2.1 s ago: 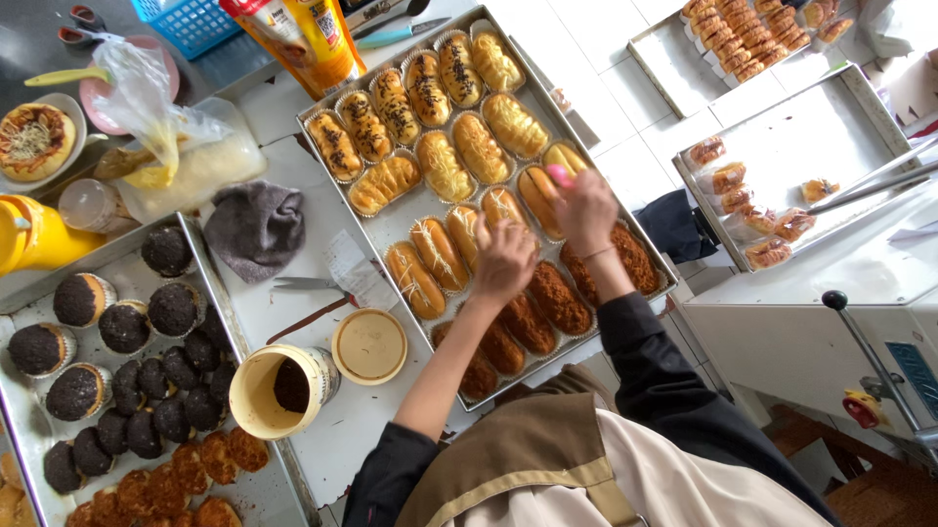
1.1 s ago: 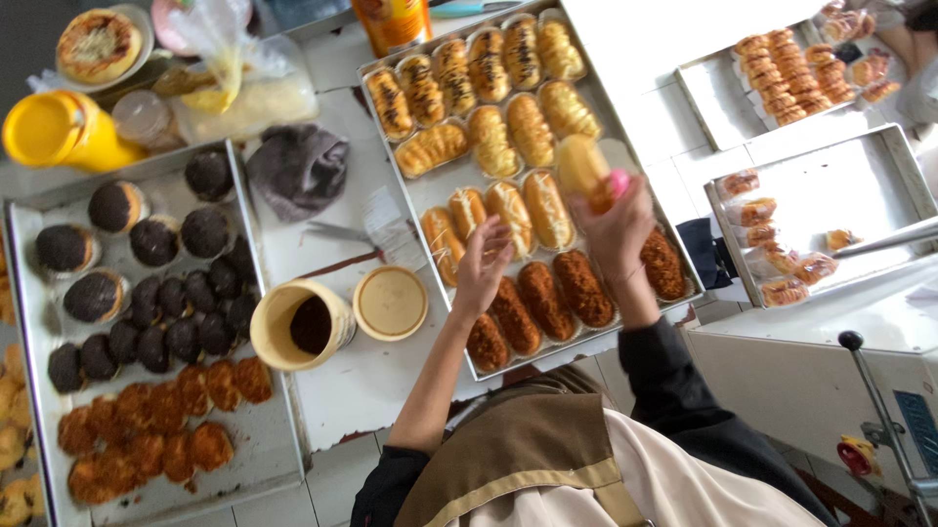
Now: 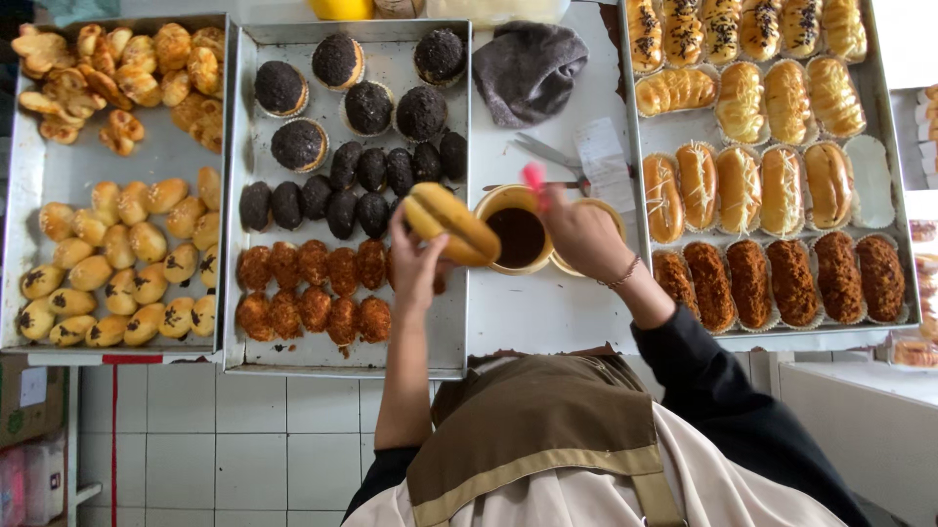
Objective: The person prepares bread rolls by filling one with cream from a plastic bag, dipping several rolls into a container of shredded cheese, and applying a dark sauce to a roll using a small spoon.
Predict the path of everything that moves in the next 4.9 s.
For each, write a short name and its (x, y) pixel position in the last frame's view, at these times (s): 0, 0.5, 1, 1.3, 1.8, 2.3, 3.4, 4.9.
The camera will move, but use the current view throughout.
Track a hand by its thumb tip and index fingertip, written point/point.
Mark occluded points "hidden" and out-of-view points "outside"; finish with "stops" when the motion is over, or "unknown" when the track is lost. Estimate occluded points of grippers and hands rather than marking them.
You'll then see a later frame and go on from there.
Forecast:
split plain bread roll: (450, 224) (437, 230) (431, 234) (475, 231) (513, 231) (506, 220) (456, 220) (470, 208)
small pink spoon: (535, 181) (519, 212) (505, 240) (539, 222) (532, 207) (532, 220) (536, 225) (539, 205)
left hand: (452, 235)/(415, 196) (431, 242)/(392, 213) (425, 246)/(382, 220) (473, 240)/(433, 210) (521, 241)/(487, 199) (511, 232)/(470, 194) (453, 231)/(409, 203) (468, 224)/(424, 193)
right hand: (545, 214)/(551, 200) (516, 233)/(520, 232) (524, 235)/(521, 236) (560, 223)/(555, 218) (539, 223)/(541, 212) (556, 248)/(548, 226) (558, 229)/(549, 223) (551, 213)/(546, 202)

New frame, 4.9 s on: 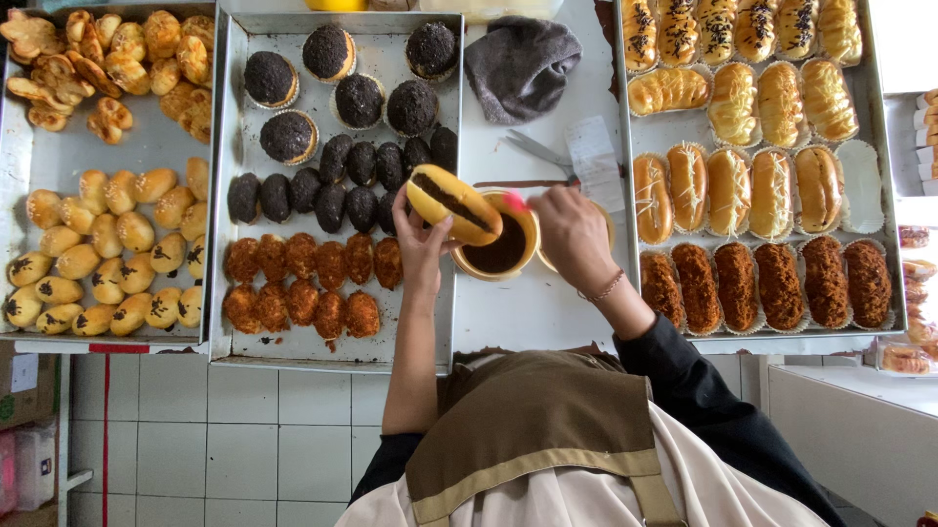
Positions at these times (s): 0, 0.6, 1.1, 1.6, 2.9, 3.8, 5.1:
split plain bread roll: (454, 203) (453, 208) (463, 205) (452, 218) (447, 267) (511, 289) (491, 199)
small pink spoon: (517, 202) (510, 222) (504, 240) (504, 240) hidden hidden hidden
cream-colored tub of dark sauce: (495, 237) (495, 237) (495, 237) (495, 237) (495, 237) (495, 237) (564, 181)
round cream-colored lid: (592, 231) (592, 231) (592, 231) (576, 231) (569, 237) (588, 236) (570, 170)
left hand: (451, 220)/(409, 187) (440, 228)/(411, 190) (467, 220)/(423, 180) (442, 230)/(432, 192) (392, 261)/(431, 237) (435, 288)/(474, 254) (438, 196)/(476, 181)
right hand: (535, 210)/(530, 198) (484, 208)/(474, 195) (486, 203)/(479, 179) (580, 204)/(576, 189) (533, 285)/(525, 266) (504, 251)/(486, 204) (579, 193)/(577, 202)

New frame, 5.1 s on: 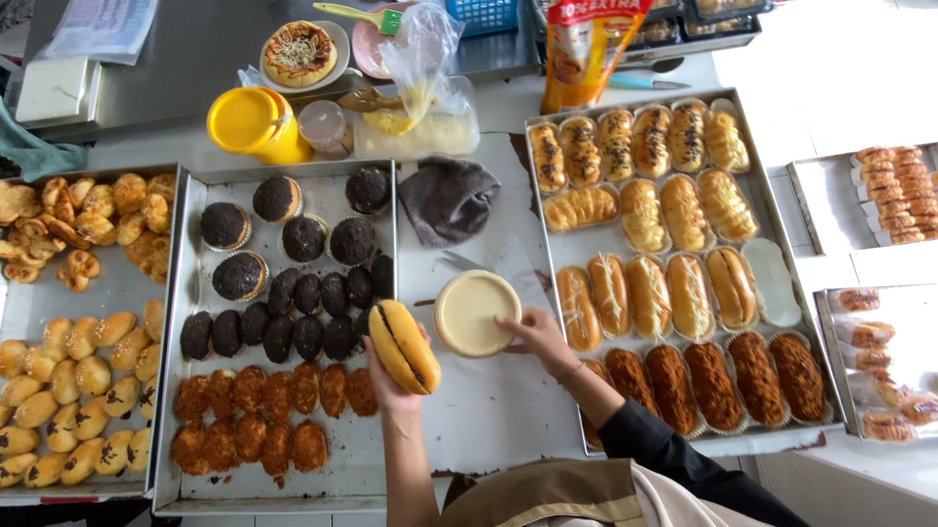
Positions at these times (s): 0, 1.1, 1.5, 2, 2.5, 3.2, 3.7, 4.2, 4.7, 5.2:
split plain bread roll: (403, 346) (435, 329) (568, 282) (763, 258) (751, 260) (758, 267) stops
cream-colored tub of dark sauce: (478, 316) (504, 87) (506, 80) (506, 80) (506, 80) (506, 80) (506, 80) hidden hidden hidden
round cream-colored lid: (476, 312) (507, 63) (510, 66) (510, 66) (510, 66) (510, 66) (510, 66) hidden hidden hidden
left hand: (363, 337)/(400, 317) (403, 310)/(437, 297) (552, 278)/(570, 269) (708, 283)/(678, 261) (640, 317)/(608, 297) (561, 310)/(605, 279) (631, 433)/(635, 392) (629, 457)/(642, 451) outside outside
right hand: (499, 319)/(504, 322) (514, 89)/(518, 112) (581, 318)/(607, 260) (767, 275)/(802, 249) (762, 275)/(780, 250) (600, 336)/(592, 299) outside outside outside outside

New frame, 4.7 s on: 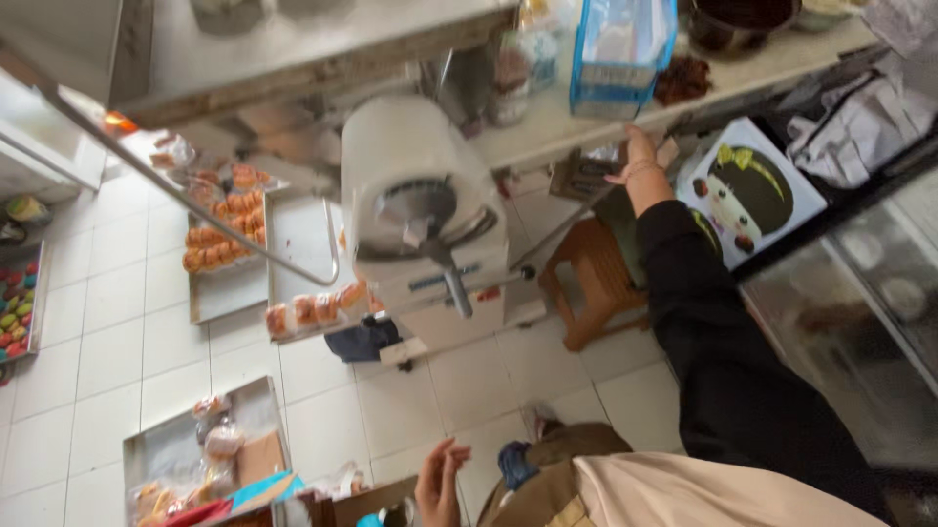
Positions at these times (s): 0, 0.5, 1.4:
blue basket of clear plastic bags: (623, 41) (631, 22) (570, 363)
left hand: (452, 456)/(452, 439) (486, 374)/(483, 360) (554, 436)/(480, 377)
right hand: (627, 119)/(635, 133) (621, 109)/(650, 119) (645, 424)/(654, 404)

